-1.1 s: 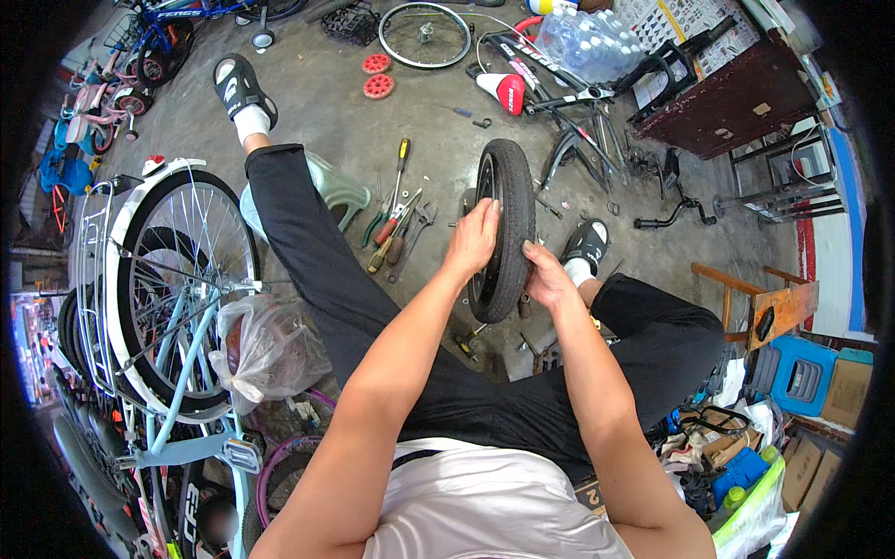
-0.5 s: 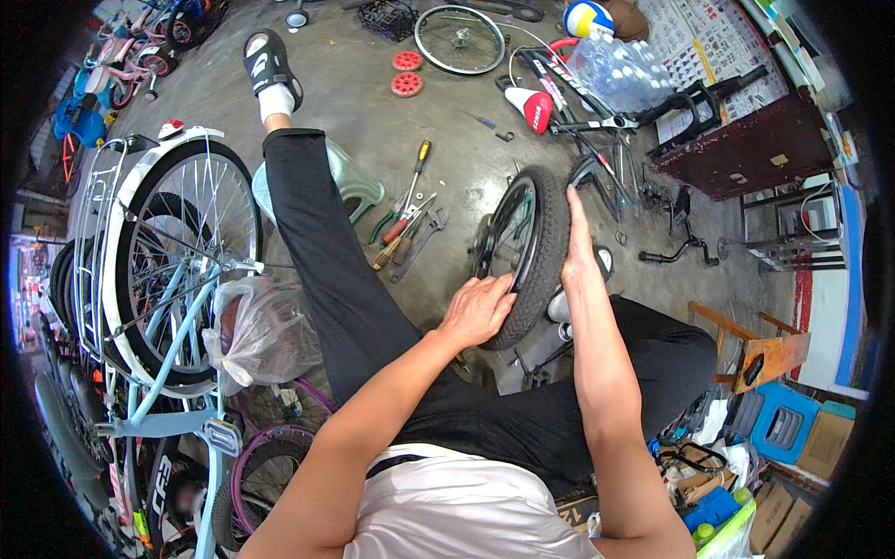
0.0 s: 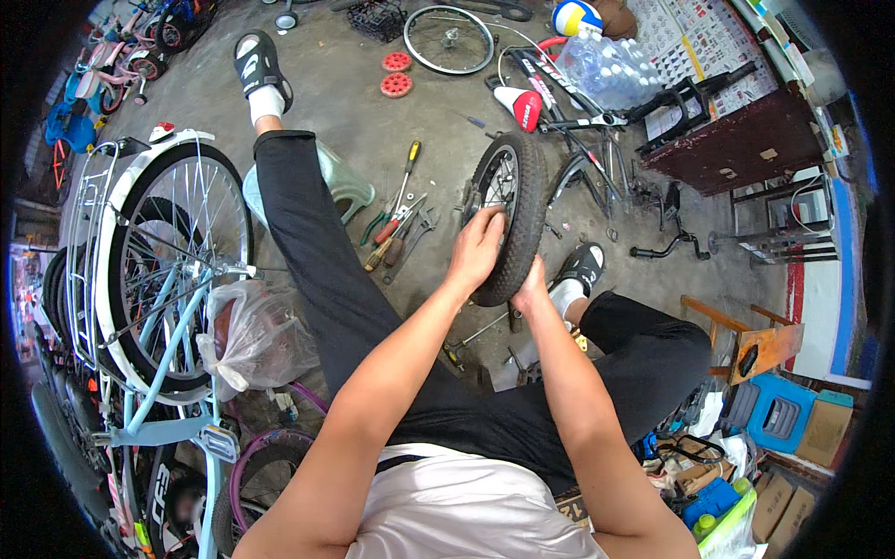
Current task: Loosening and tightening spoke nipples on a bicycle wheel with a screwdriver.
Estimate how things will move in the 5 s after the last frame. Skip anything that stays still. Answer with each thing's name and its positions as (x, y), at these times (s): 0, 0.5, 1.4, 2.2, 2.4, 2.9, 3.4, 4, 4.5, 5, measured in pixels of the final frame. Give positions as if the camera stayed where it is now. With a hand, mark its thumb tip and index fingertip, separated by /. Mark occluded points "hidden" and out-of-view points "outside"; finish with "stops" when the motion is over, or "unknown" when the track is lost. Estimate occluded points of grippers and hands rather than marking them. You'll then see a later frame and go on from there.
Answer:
small spoked bicycle wheel with black tire: (505, 217) (501, 219) (489, 225) (502, 249) (494, 258) (486, 209) (433, 224) (440, 225) (480, 227) (474, 243)
left hand: (495, 221)/(493, 212) (507, 210)/(503, 227) (486, 237)/(487, 251) (480, 248)/(476, 243) (475, 205)/(496, 215) (473, 222)/(494, 222) (394, 224)/(416, 229) (393, 222)/(411, 221) (494, 197)/(490, 215) (483, 242)/(482, 251)
right hand: (522, 242)/(501, 238) (549, 251)/(521, 250) (538, 209)/(504, 226) (549, 206)/(518, 225) (533, 227)/(505, 246) (524, 255)/(500, 255) (445, 256)/(434, 272) (455, 231)/(445, 254) (536, 206)/(505, 215) (538, 213)/(511, 236)

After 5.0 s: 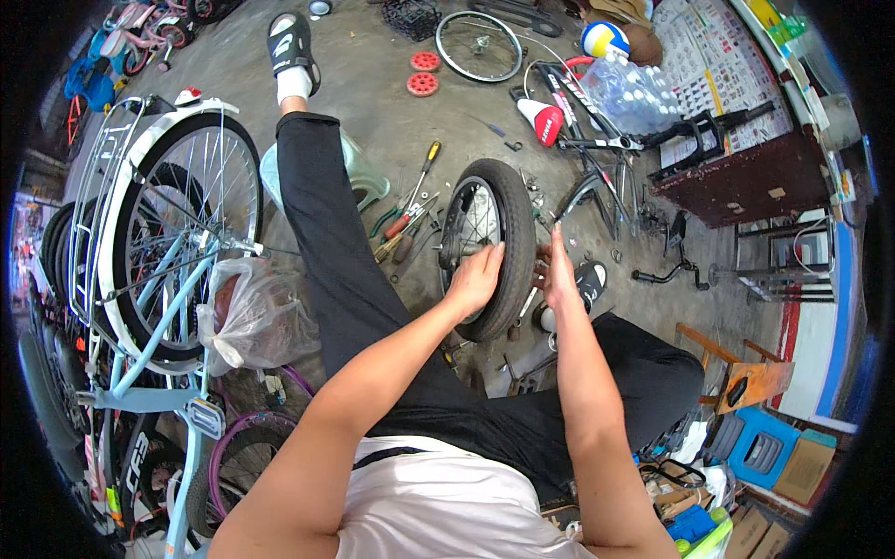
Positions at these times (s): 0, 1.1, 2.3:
small spoked bicycle wheel with black tire: (488, 247) (505, 229) (498, 242)
left hand: (498, 247)/(494, 256) (515, 204)/(512, 205) (491, 236)/(488, 228)
right hand: (554, 225)/(524, 245) (490, 317)/(497, 291) (527, 251)/(505, 252)

